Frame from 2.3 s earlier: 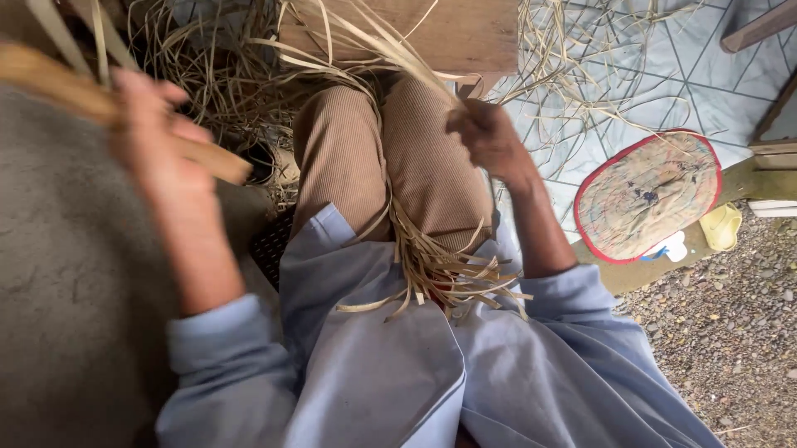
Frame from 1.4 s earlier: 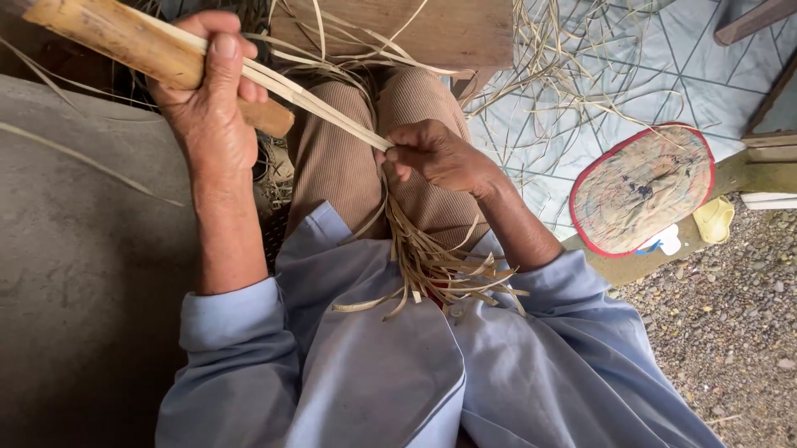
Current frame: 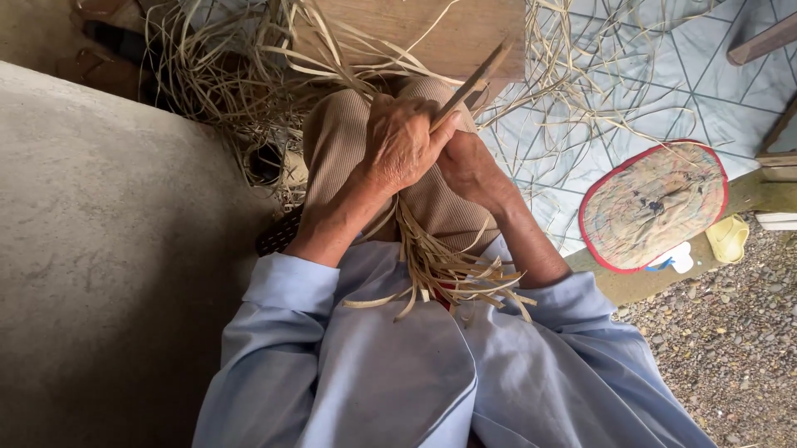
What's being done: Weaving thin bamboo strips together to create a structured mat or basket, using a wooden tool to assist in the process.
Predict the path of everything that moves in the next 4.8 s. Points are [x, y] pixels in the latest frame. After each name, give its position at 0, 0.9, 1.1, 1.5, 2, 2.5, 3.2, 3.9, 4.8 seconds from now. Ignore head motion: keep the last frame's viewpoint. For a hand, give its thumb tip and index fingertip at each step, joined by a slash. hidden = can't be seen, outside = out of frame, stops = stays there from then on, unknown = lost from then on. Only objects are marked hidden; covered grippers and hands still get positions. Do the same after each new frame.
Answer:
flat wooden scraping tool: [441, 119] [277, 17] [328, 51] [437, 124] [386, 85] [238, 43] [296, 78] [396, 121] [191, 57]
small bunch of thin bamboo strips: [355, 85] [370, 111] [369, 114] [333, 123] [337, 105] [329, 125] [339, 146] [313, 128] [321, 140]
left hand: [461, 121]/[431, 131] outside/[278, 26] unknown
right hand: [420, 154]/[435, 164] [500, 215]/[504, 235] [467, 181]/[476, 201] [430, 167]/[445, 176] [431, 179]/[440, 205] [514, 201]/[519, 224] [442, 158]/[442, 173] [416, 157]/[424, 171] [495, 200]/[487, 218]

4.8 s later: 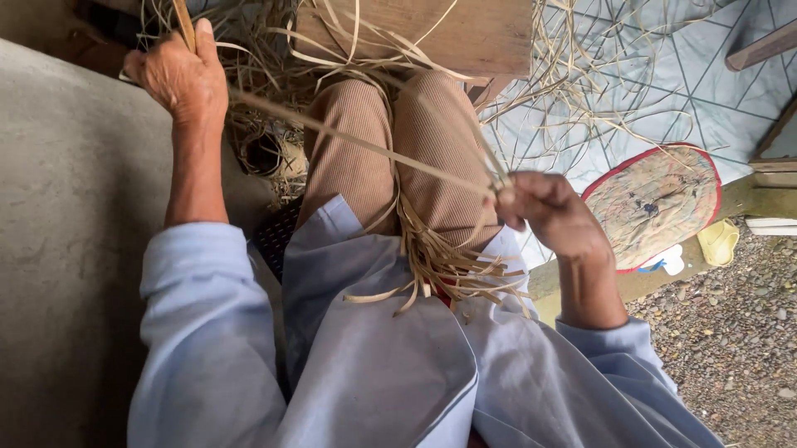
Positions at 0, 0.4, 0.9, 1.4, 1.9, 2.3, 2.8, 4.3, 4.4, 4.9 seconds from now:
flat wooden scraping tool: [191, 40] [353, 169] [375, 115] [315, 43] [207, 31] [427, 122] [285, 24] [338, 43] [320, 46] [322, 87]
small bunch of thin bamboo strips: [324, 128] [314, 62] [303, 97] [336, 82] [331, 79] [306, 62] [340, 90] [422, 126] [424, 128] [369, 106]
left hand: [209, 18]/[207, 47] [403, 158]/[417, 135] [420, 103]/[408, 119] [335, 19]/[334, 43] outside/[218, 42] [463, 128]/[459, 117] [298, 11]/[292, 26] [352, 31]/[348, 64] [334, 32]/[331, 64] [356, 80]/[330, 73]
right hand: [498, 194]/[490, 211] [438, 147]/[430, 169] [425, 148]/[433, 176] [422, 191]/[439, 226] [457, 192]/[465, 213] [459, 141]/[465, 162] [434, 201]/[447, 227] [600, 258]/[600, 260] [633, 256]/[630, 224] [495, 140]/[486, 153]

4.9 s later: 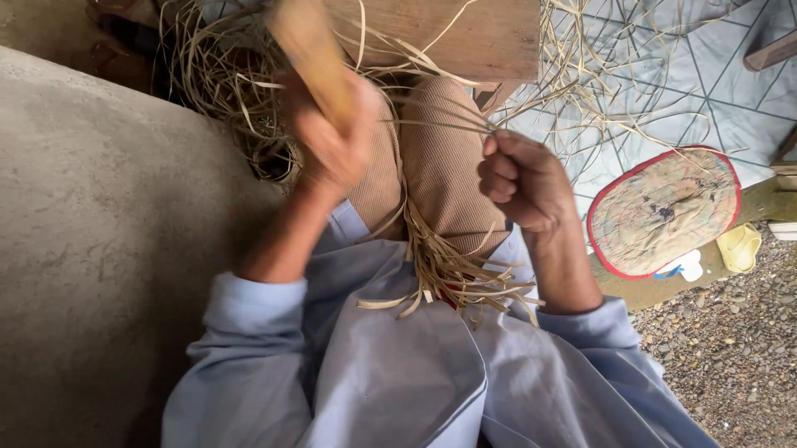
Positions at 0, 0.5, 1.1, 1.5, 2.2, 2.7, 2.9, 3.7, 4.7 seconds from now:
flat wooden scraping tool: [326, 87] [392, 84] [214, 41] [442, 120] [389, 55] [328, 48] [372, 69] [284, 70] [436, 108]
small bunch of thin bamboo strips: [374, 106] [346, 94] [336, 133] [331, 75] [404, 111] [430, 121] [465, 119] [351, 116] [364, 125]
left hand: [360, 80]/[335, 73] [417, 80]/[412, 103] [216, 13]/[222, 46] [454, 127]/[428, 142] [411, 40]/[405, 73] [344, 31]/[327, 68] [389, 63]/[381, 92] [302, 76]/[301, 85] [446, 114]/[428, 141]
right hand: [501, 138]/[492, 151] [440, 156]/[440, 184] [468, 239]/[482, 264] [450, 165]/[469, 176] [467, 244]/[461, 247] [663, 256]/[664, 270] [725, 176]/[715, 77] [502, 167]/[499, 176] [462, 186]/[462, 205]

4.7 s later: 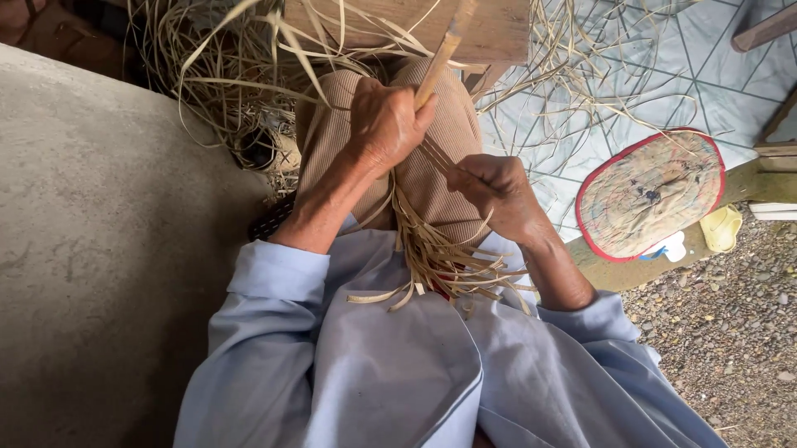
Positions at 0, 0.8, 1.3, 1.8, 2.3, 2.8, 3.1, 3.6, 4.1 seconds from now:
flat wooden scraping tool: [425, 92] [225, 50] [411, 197] [308, 50] [203, 34] [442, 129] [387, 77] [243, 44] [431, 164]
small bunch of thin bamboo strips: [349, 109] [311, 117] [298, 102] [336, 77] [301, 108] [324, 104] [323, 89] [309, 110] [290, 95]
left hand: [435, 98]/[416, 127] [246, 41]/[232, 72] [447, 160]/[452, 147] [334, 42]/[336, 67] [211, 9]/[216, 47] [456, 142]/[432, 155] [402, 71]/[387, 106] [260, 32]/[250, 61] [451, 133]/[444, 140]
right hand: [452, 173]/[452, 193] [493, 199]/[492, 218] [446, 152]/[449, 165] [422, 183]/[428, 215] [447, 211]/[439, 222] [436, 171]/[448, 186] [428, 183]/[443, 208] [461, 200]/[456, 216] [453, 153]/[451, 162]

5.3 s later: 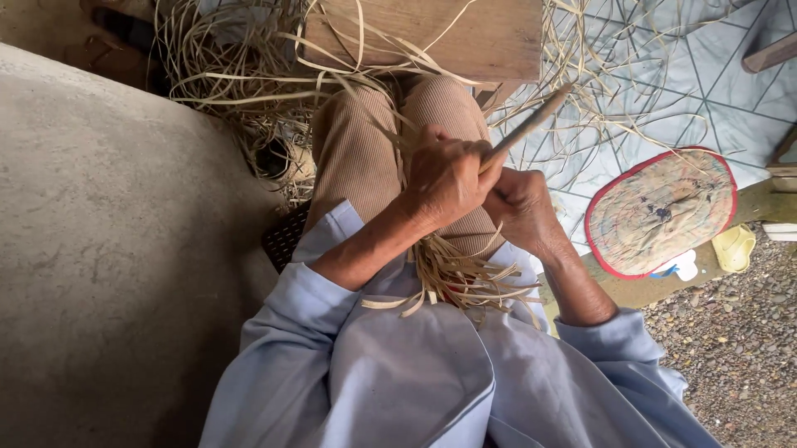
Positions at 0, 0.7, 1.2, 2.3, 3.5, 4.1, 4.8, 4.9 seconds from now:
flat wooden scraping tool: [491, 157] [338, 59] [427, 118] [457, 138] [419, 162] [265, 76] [453, 164] [448, 150]
small bunch of thin bamboo strips: [367, 100] [401, 131] [362, 135] [346, 138] [330, 142] [326, 119] [342, 150] [341, 147]
left hand: [507, 161]/[479, 167] [355, 48]/[332, 29] [439, 122]/[423, 146] [471, 151]/[446, 161] [439, 155]/[422, 149] [283, 63]/[288, 80] [470, 171]/[438, 189] [460, 164]/[438, 173]
right hand: [477, 187]/[494, 209] [562, 248]/[558, 235] [457, 162]/[454, 145] [446, 178]/[444, 190] [468, 174]/[470, 185] [444, 214]/[440, 227] [449, 198]/[463, 215] [452, 206]/[455, 217]

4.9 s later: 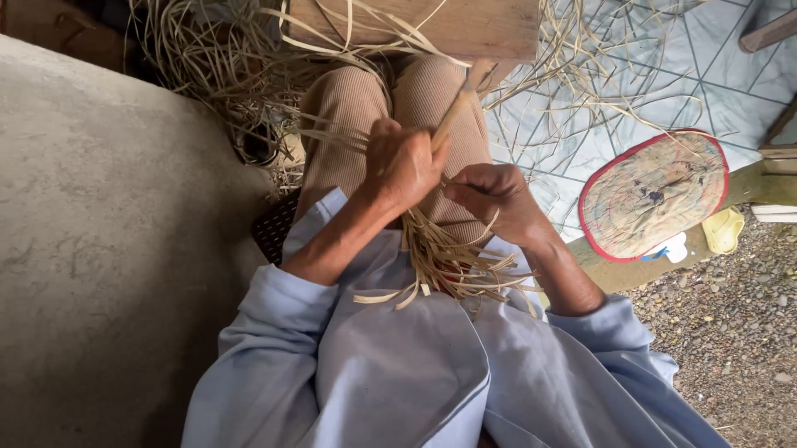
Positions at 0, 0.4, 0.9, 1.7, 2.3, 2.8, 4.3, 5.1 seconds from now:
flat wooden scraping tool: [442, 134] [310, 78] [411, 131] [297, 77] [418, 133] [273, 75] [317, 67] [336, 79]
small bunch of thin bamboo strips: [330, 132] [339, 130] [304, 109] [366, 134] [329, 134] [323, 119] [356, 95] [353, 98]
left hand: [455, 149]/[431, 158] [321, 83]/[309, 102] [422, 132]/[411, 157] [311, 74]/[298, 102] [433, 135]/[414, 155] [299, 63]/[285, 85] [342, 65]/[328, 76] [351, 60]/[349, 74]
right hand: [447, 192]/[450, 204] [484, 205]/[485, 214] [450, 188]/[452, 197] [555, 193]/[550, 194] [424, 177]/[421, 183] [447, 172]/[443, 175] [482, 177]/[477, 188] [446, 189]/[447, 202]

